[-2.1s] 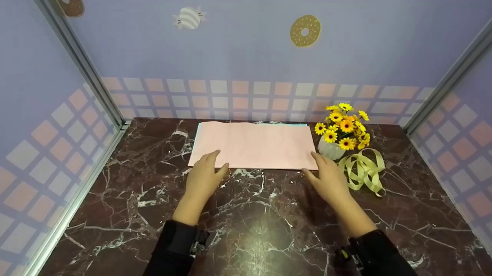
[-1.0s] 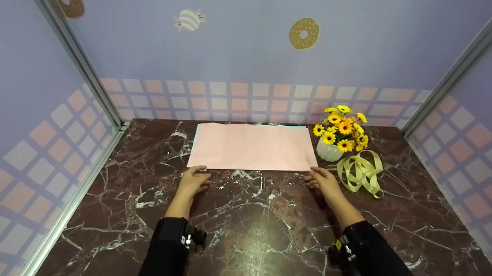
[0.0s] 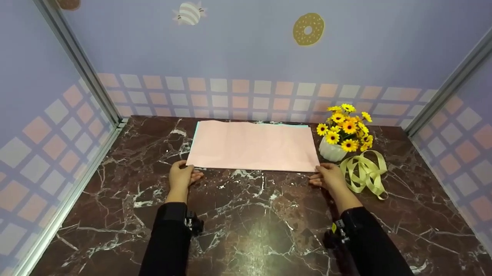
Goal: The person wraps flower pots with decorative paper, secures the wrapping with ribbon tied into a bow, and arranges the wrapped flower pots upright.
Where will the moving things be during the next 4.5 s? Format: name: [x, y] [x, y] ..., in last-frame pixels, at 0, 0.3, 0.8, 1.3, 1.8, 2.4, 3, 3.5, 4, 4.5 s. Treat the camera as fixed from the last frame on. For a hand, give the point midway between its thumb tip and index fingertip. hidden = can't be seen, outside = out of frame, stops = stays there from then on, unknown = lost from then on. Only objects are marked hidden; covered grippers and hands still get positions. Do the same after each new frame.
pink and light blue wrapping paper: [254, 146] [256, 148] [255, 148] [255, 148] [255, 145] [255, 142] [255, 137] [255, 147] [252, 166] [252, 166]
left hand: [186, 159] [186, 159] [187, 161] [188, 160] [185, 158] [185, 157] [186, 156] [185, 154] [185, 156] [174, 150]

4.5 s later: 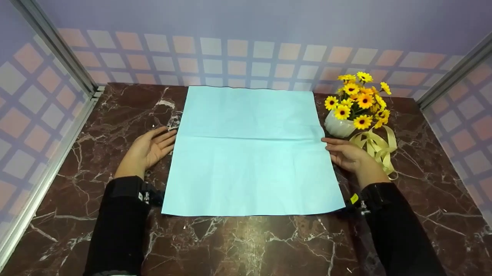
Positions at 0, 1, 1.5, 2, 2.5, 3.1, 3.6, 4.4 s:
left hand: [161, 125] [159, 132] [193, 144] unknown
right hand: [321, 140] [328, 136] [312, 141] [304, 151] stops

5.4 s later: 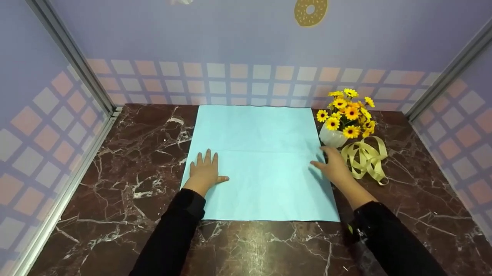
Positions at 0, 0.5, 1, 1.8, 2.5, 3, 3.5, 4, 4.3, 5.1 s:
white pot of yellow flowers: [342, 121] [342, 121] [342, 121] [342, 121] [343, 121] [342, 122] [342, 123] [340, 123] [336, 125] [311, 131]
right hand: [313, 152] [335, 140] [339, 134] [333, 125] [334, 125] [335, 126] [334, 128] [330, 128] [329, 131] [308, 137]

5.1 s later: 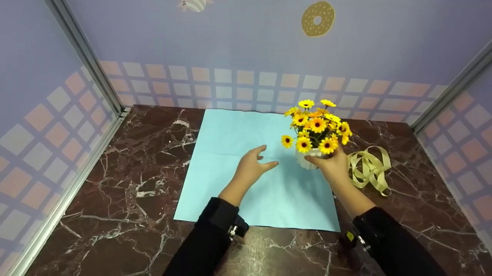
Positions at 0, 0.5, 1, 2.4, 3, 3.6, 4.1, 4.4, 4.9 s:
white pot of yellow flowers: [314, 138] [297, 140] [277, 139] [230, 142] [215, 139] [206, 139] [208, 141] [206, 143] [204, 146]
left hand: [269, 150] [278, 149] [280, 146] [232, 147] [223, 145] [213, 148] [217, 148] stops
right hand: [311, 144] [300, 147] [283, 148] [250, 149] [236, 139] [227, 139] stops

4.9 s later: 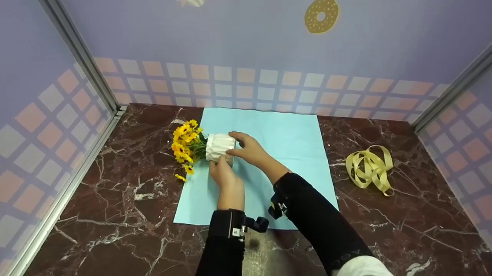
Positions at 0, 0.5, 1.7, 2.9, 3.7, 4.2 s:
left hand: [221, 150] [216, 153] [236, 135] [223, 139] stops
right hand: [225, 138] [228, 137] [286, 152] [309, 164] stops

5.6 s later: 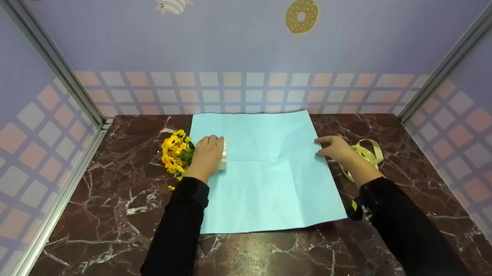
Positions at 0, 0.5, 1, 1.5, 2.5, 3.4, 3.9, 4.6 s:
pink and light blue wrapping paper: [254, 163] [258, 160] [259, 156] [258, 156] [260, 160] [259, 160] [261, 157] [264, 160]
white pot of yellow flowers: [194, 154] [194, 154] [193, 153] [194, 155] [194, 165] [194, 162] [194, 161] [199, 160]
left hand: [217, 143] [217, 143] [217, 143] [219, 146] [271, 150] [216, 156] stops
right hand: [312, 146] [312, 134] [314, 122] [304, 106] [297, 114] [300, 114] [305, 112] [309, 111]

